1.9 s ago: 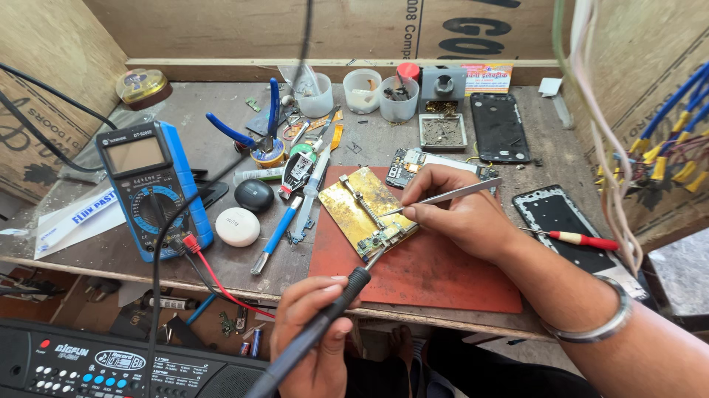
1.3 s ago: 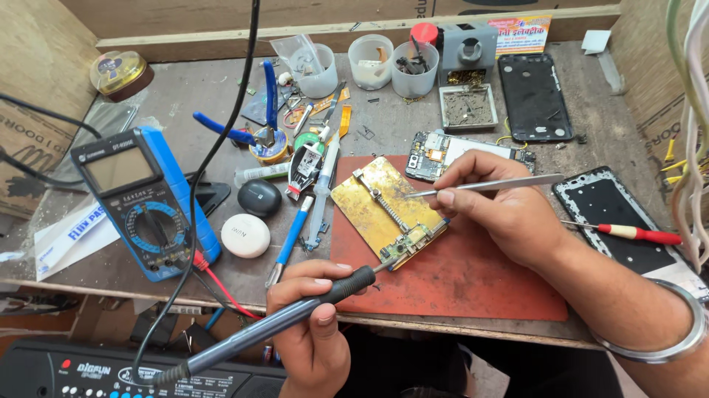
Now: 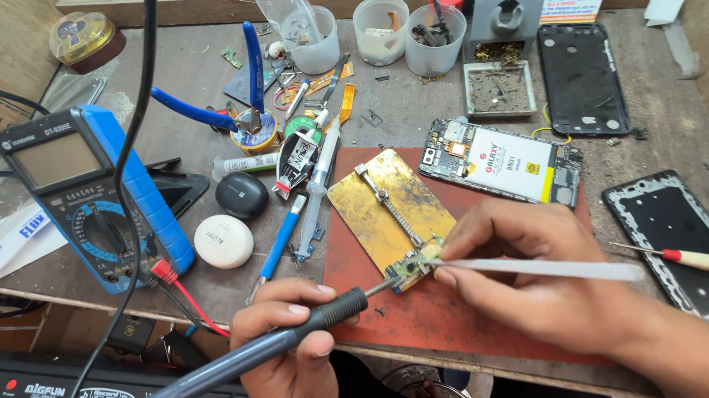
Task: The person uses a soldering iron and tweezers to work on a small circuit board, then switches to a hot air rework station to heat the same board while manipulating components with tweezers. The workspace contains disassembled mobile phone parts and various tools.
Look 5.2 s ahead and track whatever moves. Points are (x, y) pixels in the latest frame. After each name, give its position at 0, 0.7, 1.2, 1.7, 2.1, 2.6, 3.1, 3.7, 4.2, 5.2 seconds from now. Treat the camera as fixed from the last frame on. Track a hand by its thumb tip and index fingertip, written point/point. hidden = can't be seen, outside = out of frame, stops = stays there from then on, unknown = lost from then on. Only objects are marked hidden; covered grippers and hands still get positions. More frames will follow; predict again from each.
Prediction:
black and blue soldering iron: (282, 339) (297, 350) (302, 354) (330, 343) (337, 359) (315, 367) (338, 372) (346, 377) (351, 378) (365, 384)
metal tweezers: (530, 268) (536, 280) (538, 277) (539, 284) (553, 285) (567, 278) stops
left hand: (320, 338)/(295, 305) (351, 342)/(309, 313) (362, 339)/(320, 321) (355, 335)/(311, 318) (359, 355)/(332, 333) (352, 356)/(313, 329) (381, 366)/(351, 341) (390, 370)/(356, 345) (399, 373)/(354, 347) (414, 377)/(364, 357)
right hand: (450, 279)/(454, 265) (461, 288)/(471, 275) (463, 285)/(471, 275) (466, 292)/(479, 280) (474, 291)/(483, 282) (473, 283)/(482, 272) (481, 290)/(492, 278) stops

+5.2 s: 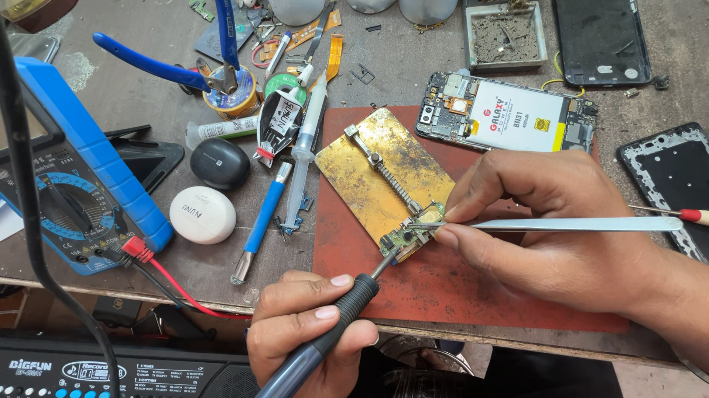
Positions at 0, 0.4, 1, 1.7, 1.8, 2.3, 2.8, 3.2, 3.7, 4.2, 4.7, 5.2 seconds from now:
black and blue soldering iron: (325, 337) (325, 339) (329, 341) (332, 341) (334, 340) (335, 340) (336, 339) (335, 344) (336, 343) (342, 342) stops
metal tweezers: (546, 224) (549, 225) (554, 226) (552, 228) (551, 227) (550, 224) (549, 224) (555, 227) (554, 228) (548, 236) (547, 242) (544, 251)
left hand: (377, 330)/(325, 310) (377, 335)/(327, 315) (380, 335)/(330, 315) (384, 334)/(330, 315) (382, 335)/(328, 315) (383, 333)/(330, 313) (383, 333)/(333, 313) (384, 337)/(333, 316) (384, 337)/(332, 316) (388, 333)/(338, 316) (391, 338)/(340, 318) (393, 336)/(342, 316)
right hand: (452, 236)/(462, 228) (453, 238)/(462, 228) (459, 239)/(467, 229) (459, 244)/(467, 233) (458, 241)/(466, 233) (460, 240)/(465, 230) (459, 240)/(468, 232) (461, 244)/(470, 236) (460, 241)/(469, 236) (463, 252)/(476, 246) (460, 256)/(477, 249) (461, 267)/(484, 256)

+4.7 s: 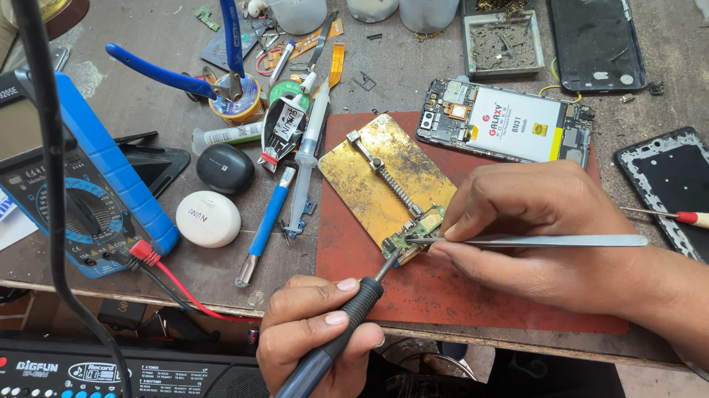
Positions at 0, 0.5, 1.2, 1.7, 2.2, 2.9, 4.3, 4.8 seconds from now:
metal tweezers: (528, 240) (526, 248) (522, 252) stops

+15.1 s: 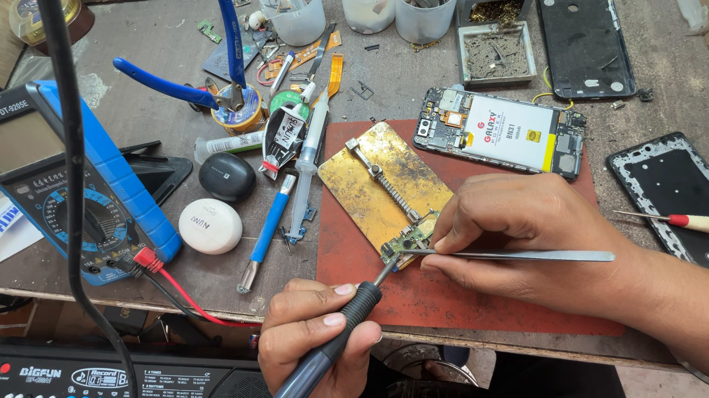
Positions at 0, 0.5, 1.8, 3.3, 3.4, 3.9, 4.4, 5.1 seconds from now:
black and blue soldering iron: (332, 343) (332, 341) (332, 340) (331, 324) (331, 324) (331, 321) (325, 304) (323, 283)
metal tweezers: (508, 254) (506, 252) (505, 251) (509, 234) (509, 234) (508, 229) (511, 211) (515, 188)
left hand: (379, 328)/(329, 316) (376, 327)/(330, 314) (374, 327)/(328, 314) (375, 310)/(328, 298) (376, 310)/(326, 298) (378, 309)/(328, 296) (371, 290)/(319, 277) (371, 272)/(317, 259)
right hand: (439, 272)/(461, 256) (437, 268)/(457, 252) (437, 268)/(457, 255) (438, 252)/(459, 236) (440, 253)/(460, 238) (437, 250)/(454, 235) (437, 231)/(456, 218) (439, 212)/(461, 199)

